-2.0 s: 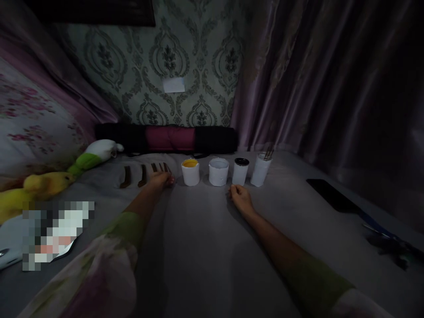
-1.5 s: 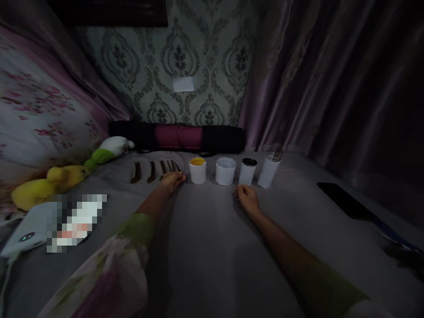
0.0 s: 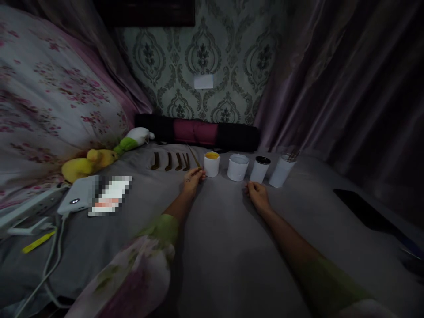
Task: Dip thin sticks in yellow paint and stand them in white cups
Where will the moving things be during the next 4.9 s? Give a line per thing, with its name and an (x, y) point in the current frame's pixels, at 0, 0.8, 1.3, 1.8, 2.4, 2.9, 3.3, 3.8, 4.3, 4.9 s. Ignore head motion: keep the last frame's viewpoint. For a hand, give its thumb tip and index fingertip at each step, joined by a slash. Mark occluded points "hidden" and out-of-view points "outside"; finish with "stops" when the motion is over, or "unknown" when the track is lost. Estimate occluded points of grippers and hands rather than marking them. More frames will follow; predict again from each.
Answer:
thin gold-brown paintbrush: (197, 163) (205, 159) (214, 159) (225, 160) (232, 172) (243, 179) (243, 182) (245, 182) (250, 181) (249, 181)
left hand: (203, 171)/(203, 168) (209, 173)/(209, 170) (213, 177)/(215, 174) (215, 181)/(219, 177) (217, 185)/(222, 179) (222, 187)/(226, 182) (225, 189)/(228, 184) (225, 189)/(230, 186) (222, 182)/(225, 181) (223, 183)/(225, 184)
right hand: (249, 181)/(245, 187) (249, 181)/(245, 187) (249, 181)/(245, 187) (248, 181)/(244, 187) (245, 181)/(241, 183) (239, 183)/(238, 183) (237, 184)/(236, 182) (241, 181)/(237, 183) stops

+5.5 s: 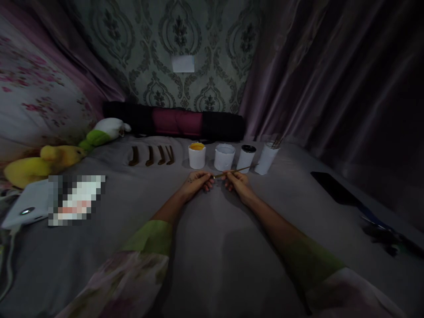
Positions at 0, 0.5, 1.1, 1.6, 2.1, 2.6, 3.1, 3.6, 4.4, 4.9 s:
thin gold-brown paintbrush: (235, 171) (232, 171) (228, 172) (228, 173) (227, 173) (228, 172) (227, 173) (226, 172) (249, 171) (300, 139)
left hand: (212, 175)/(214, 176) (212, 176)/(213, 177) (210, 175)/(212, 176) (209, 174)/(211, 175) (209, 174)/(210, 175) (208, 173)/(209, 174) (207, 173)/(208, 173) (206, 172)/(208, 173) (198, 171)/(202, 170) (196, 172)/(199, 169)
right hand: (227, 172)/(224, 172) (229, 171)/(225, 172) (235, 168)/(231, 171) (245, 165)/(238, 169) (250, 164)/(243, 168) (250, 164)/(244, 167) (249, 164)/(244, 168) (248, 164)/(244, 167) (275, 161)/(271, 162) (337, 118)/(330, 122)

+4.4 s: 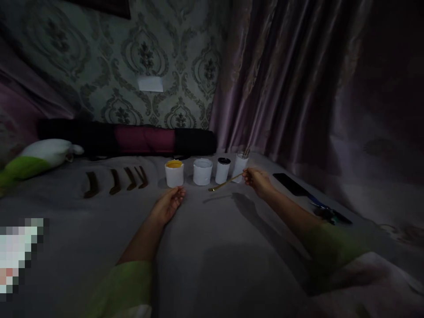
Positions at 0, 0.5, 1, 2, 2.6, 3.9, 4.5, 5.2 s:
thin gold-brown paintbrush: (228, 181) (262, 149) (262, 139) (255, 144) (251, 150) (248, 153) stops
right hand: (248, 170)/(245, 171) (283, 133)/(279, 136) (285, 116)/(280, 120) (264, 130)/(262, 135) (255, 138)/(255, 142) (251, 144)/(250, 149) (248, 150)/(248, 152) (250, 145)/(251, 150)

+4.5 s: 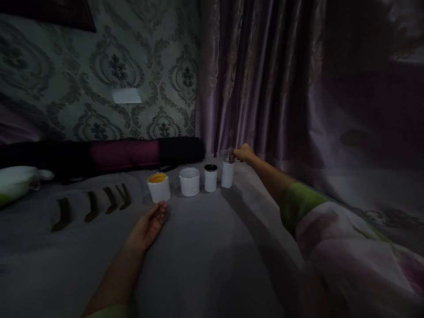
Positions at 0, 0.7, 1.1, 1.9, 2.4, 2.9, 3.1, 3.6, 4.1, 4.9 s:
right hand: (232, 154)/(232, 156) (234, 148)/(235, 154) (231, 154)/(232, 154) (231, 147)/(233, 151) (233, 153)/(233, 153) (239, 148)/(237, 151) (242, 147)/(239, 149) (242, 146)/(239, 150) (226, 162)/(224, 165) (201, 186)/(199, 191)

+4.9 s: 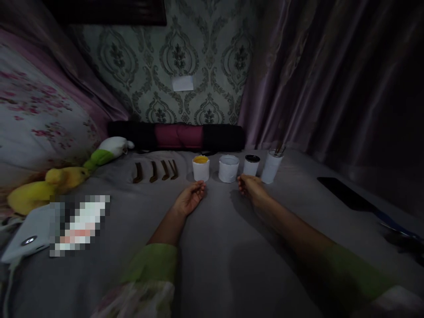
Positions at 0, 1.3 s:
left hand: (201, 187)/(202, 182) (183, 176)/(182, 173)
right hand: (241, 176)/(238, 180) (238, 182)/(234, 189)

